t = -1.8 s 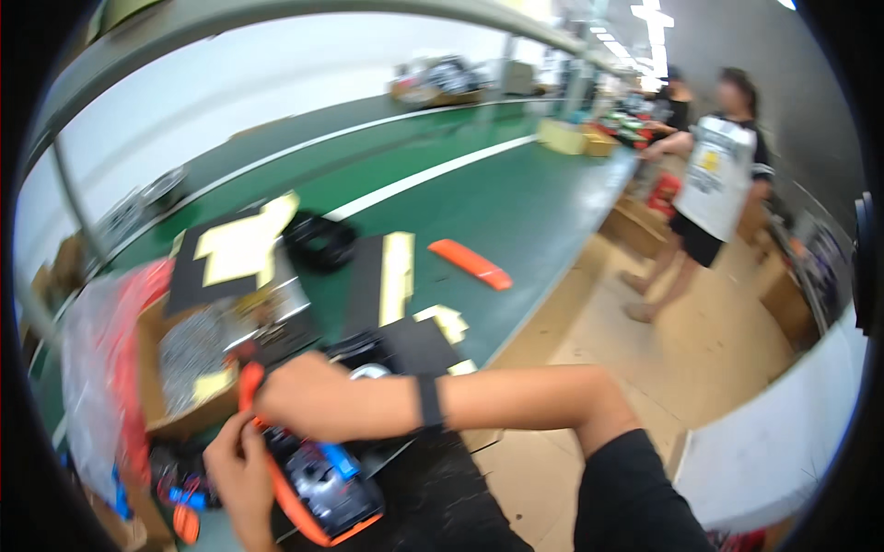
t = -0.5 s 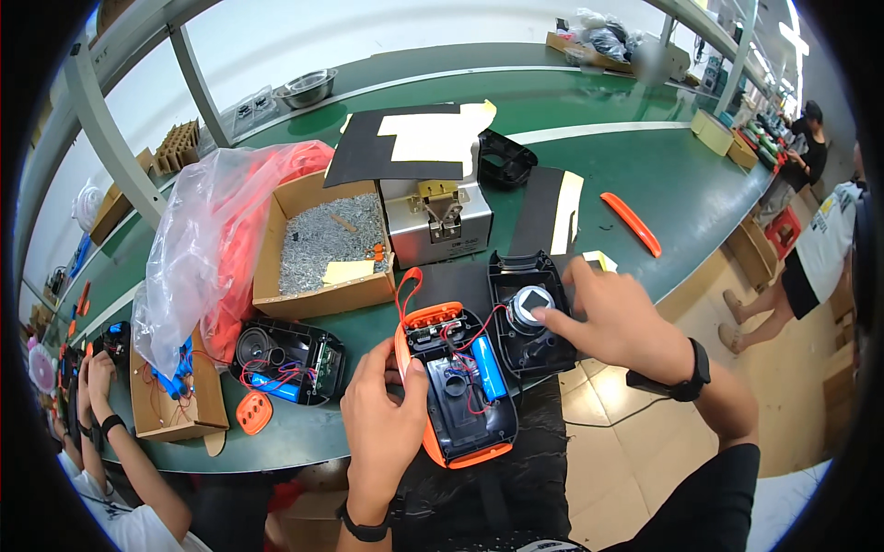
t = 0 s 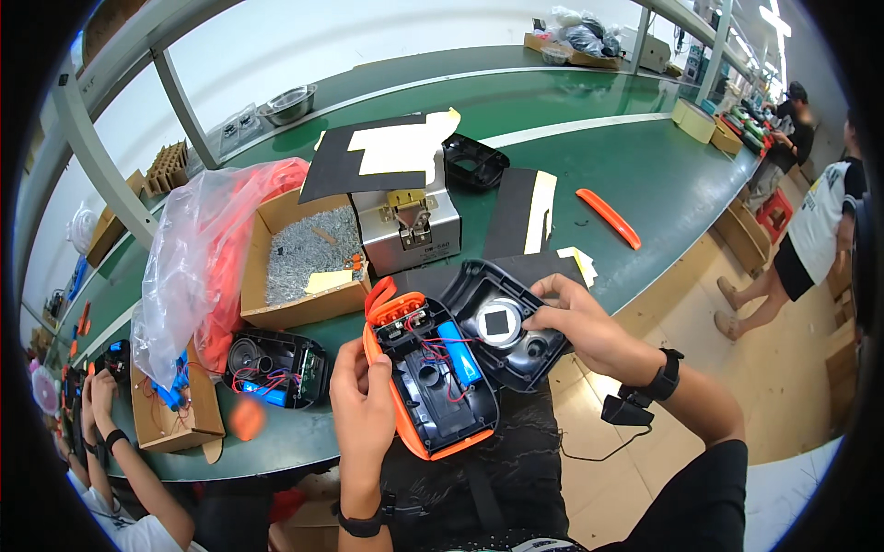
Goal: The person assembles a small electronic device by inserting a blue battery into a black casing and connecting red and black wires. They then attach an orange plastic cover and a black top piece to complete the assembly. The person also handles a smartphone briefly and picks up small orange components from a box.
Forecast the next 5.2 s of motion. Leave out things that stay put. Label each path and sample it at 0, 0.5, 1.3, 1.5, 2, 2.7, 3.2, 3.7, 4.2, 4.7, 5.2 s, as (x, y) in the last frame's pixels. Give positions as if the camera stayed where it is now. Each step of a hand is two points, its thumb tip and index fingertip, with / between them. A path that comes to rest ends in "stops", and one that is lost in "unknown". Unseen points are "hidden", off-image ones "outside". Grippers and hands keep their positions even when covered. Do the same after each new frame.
orange-trimmed speaker casing with blue battery: (432, 378) (411, 374) (423, 357) (428, 361) (420, 365) (406, 376) (405, 380) (417, 369) (427, 382) (436, 379) (453, 405)
black speaker cover with round driver: (504, 326) (497, 334) (519, 296) (516, 287) (459, 311) (437, 345) (435, 351) (456, 326) (518, 307) (495, 328) (495, 328)
orange loop strap: (378, 294) (355, 304) (343, 343) (344, 343) (341, 342) (356, 325) (356, 325) (356, 325) (356, 325) (356, 325) (355, 306)
left hand: (381, 355)/(377, 340) (345, 348)/(381, 319) (353, 346)/(418, 297) (357, 355)/(396, 306) (375, 361)/(402, 307) (375, 361)/(386, 306) (382, 357)/(388, 314) (373, 364)/(385, 313) (361, 363)/(413, 309) (385, 352)/(429, 310) (380, 362)/(419, 335)
right hand: (524, 319)/(523, 297) (532, 324)/(496, 332) (580, 271)/(501, 274) (562, 287)/(517, 247) (466, 375)/(476, 266) (447, 410)/(453, 304) (446, 416)/(449, 311) (466, 391)/(485, 282) (573, 289)/(537, 283) (516, 281)/(506, 248) (349, 350)/(341, 345)

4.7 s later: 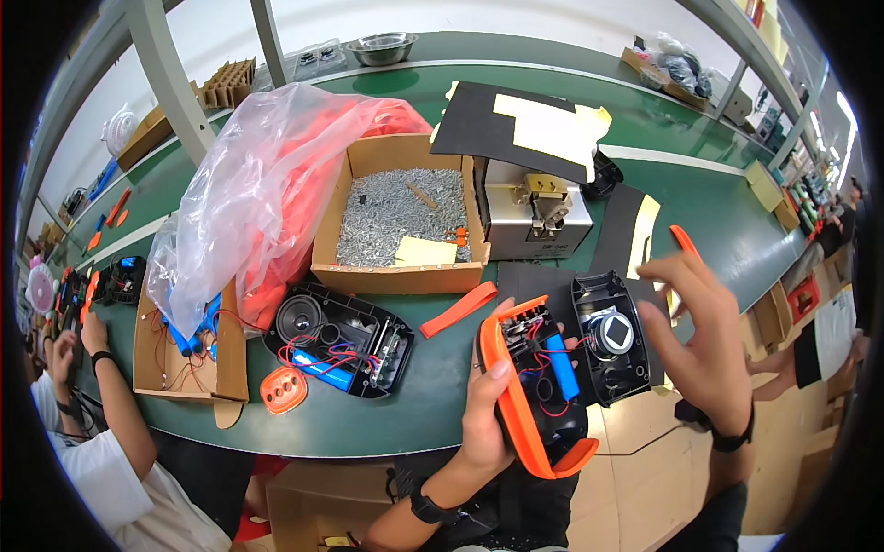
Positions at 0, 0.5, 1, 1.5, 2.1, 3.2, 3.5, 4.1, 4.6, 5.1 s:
orange-trimmed speaker casing with blue battery: (537, 389) (543, 418) (534, 397) (526, 400) (526, 401) (526, 403) (522, 406) (519, 406) stops
orange loop strap: (459, 310) (479, 292) (507, 267) (563, 270) (594, 272) (546, 287) (508, 298) (508, 310) hidden hidden
left hand: (499, 352)/(535, 310) (478, 358)/(521, 335) (494, 350)/(525, 311) (492, 361)/(513, 310) (490, 362)/(509, 311) (493, 360)/(512, 308) (489, 352)/(531, 319) (482, 345)/(542, 332) stops
right hand: (646, 308)/(649, 273) (427, 331)/(418, 322) (532, 266)/(543, 262) (546, 279)/(532, 285) (585, 290)/(589, 271) (563, 279)/(545, 273) (537, 287)/(515, 283) (536, 296)/(516, 304) (534, 309)/(511, 309) (526, 324)/(511, 306)

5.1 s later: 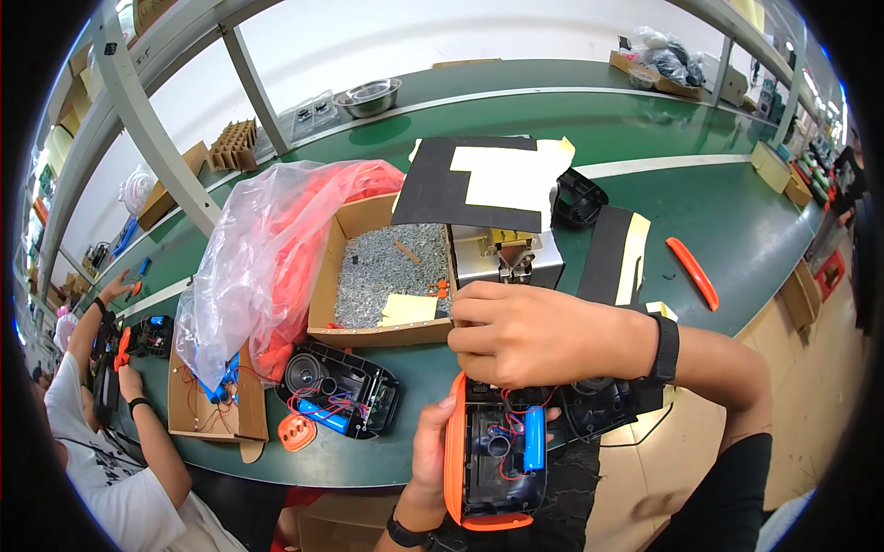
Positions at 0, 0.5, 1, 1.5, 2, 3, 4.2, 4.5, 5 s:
orange-trimmed speaker casing with blue battery: (497, 450) (499, 449) (500, 449) (501, 452) (505, 450) (515, 439) (508, 425) (510, 421) (493, 426)
black speaker cover with round driver: (598, 396) (598, 396) (598, 396) (598, 396) (598, 396) (588, 369) (620, 389) (581, 408) (545, 417)
orange loop strap: hidden hidden hidden hidden (482, 362) (489, 347) (464, 339) (465, 344) (460, 347)
left hand: (456, 391)/(521, 373) (457, 389)/(523, 376) (458, 395)/(522, 379) (460, 397)/(519, 375) (463, 404)/(504, 372) (472, 399)/(502, 356) (448, 403)/(489, 348) (467, 405)/(470, 347) (466, 405)/(463, 351)
right hand: (499, 370)/(482, 355) (502, 374)/(489, 359) (503, 372)/(483, 361) (499, 366)/(483, 363) (505, 391)/(490, 378) (590, 367)/(599, 329) (673, 387)/(623, 334) (601, 440)/(603, 333) (532, 470)/(563, 370)

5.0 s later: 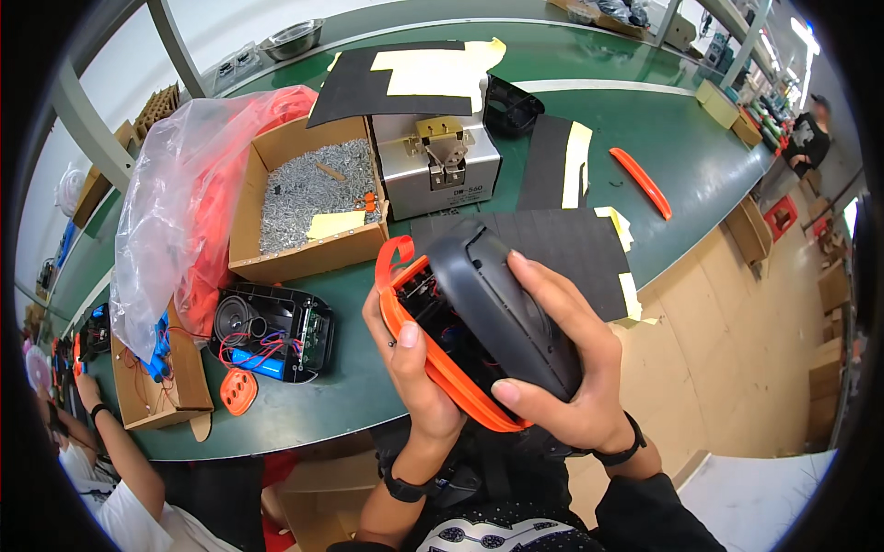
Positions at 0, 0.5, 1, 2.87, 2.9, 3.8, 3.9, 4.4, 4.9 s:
orange-trimmed speaker casing with blue battery: (445, 345) (401, 347) (379, 340) (376, 413) (380, 413) (587, 405) (610, 393) (620, 117) (522, 69)
black speaker cover with round driver: (506, 312) (467, 324) (463, 322) (461, 384) (459, 382) (480, 392) (508, 383) (627, 77) (524, 51)
orange loop strap: (394, 255) (375, 270) (356, 266) (234, 338) (245, 331) (542, 239) (517, 225) (580, 16) (501, 32)
left hand: (409, 321)/(399, 264) (400, 324)/(395, 266) (398, 323)/(396, 268) (483, 376)/(416, 280) (488, 378)/(422, 281) (367, 313)/(479, 308) (389, 317)/(468, 300) (448, 367)/(448, 351) (457, 362)/(454, 358)
right hand: (501, 391)/(517, 263) (479, 397)/(488, 286) (489, 393)/(486, 289) (511, 333)/(499, 321) (509, 339)/(504, 318) (459, 479)/(460, 350) (466, 451)/(466, 331) (620, 86)/(585, 104) (528, 48)/(534, 74)

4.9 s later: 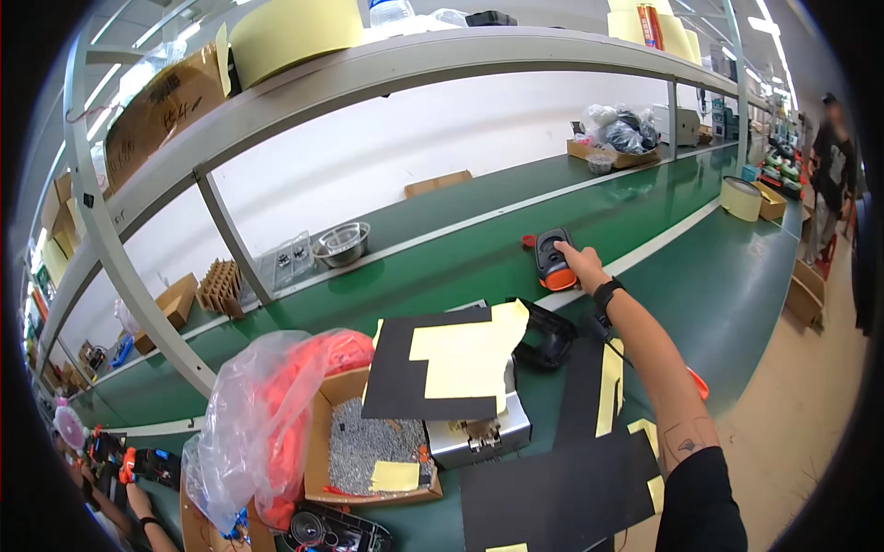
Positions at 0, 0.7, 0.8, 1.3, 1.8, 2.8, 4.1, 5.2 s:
orange-trimmed speaker casing with blue battery: (555, 272) (594, 269) (594, 269) (594, 269) (594, 269) (594, 269) (594, 269) hidden
black speaker cover with round driver: (554, 253) (595, 251) (595, 251) (595, 251) (595, 251) (595, 251) (595, 251) hidden
orange loop strap: (529, 241) (573, 234) (573, 234) (573, 234) (573, 234) (573, 234) (573, 234) hidden
right hand: (558, 241)/(569, 262) (575, 370)/(590, 366) (578, 381)/(592, 376) (550, 397)/(581, 376) (546, 400)/(581, 377) (548, 397)/(584, 376) (607, 361)/(618, 348) (611, 347)/(612, 329)

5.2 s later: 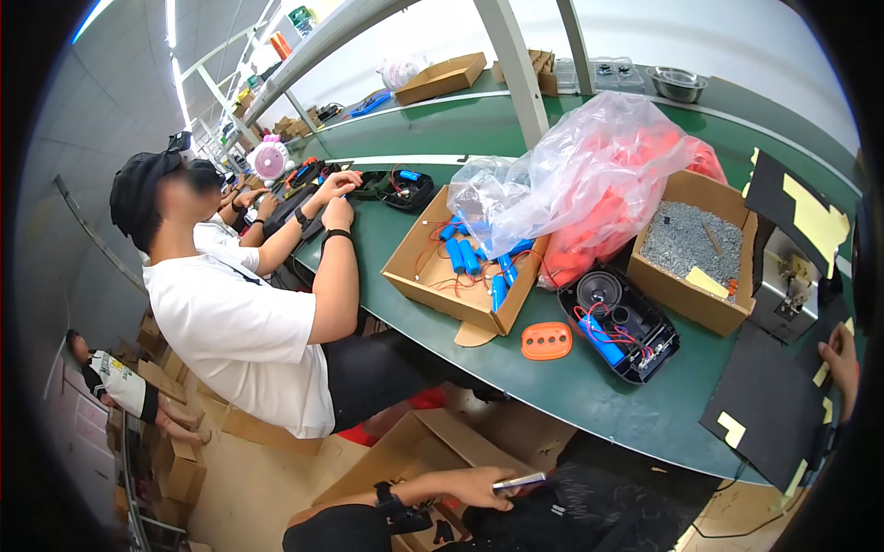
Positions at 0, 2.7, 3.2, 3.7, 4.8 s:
smartphone: (519, 483) hidden (573, 481) (561, 497) hidden
left hand: (511, 507)/(517, 491) (589, 500)/(585, 492) (579, 490)/(573, 471) (559, 509)/(567, 488) (520, 494)/(517, 494)

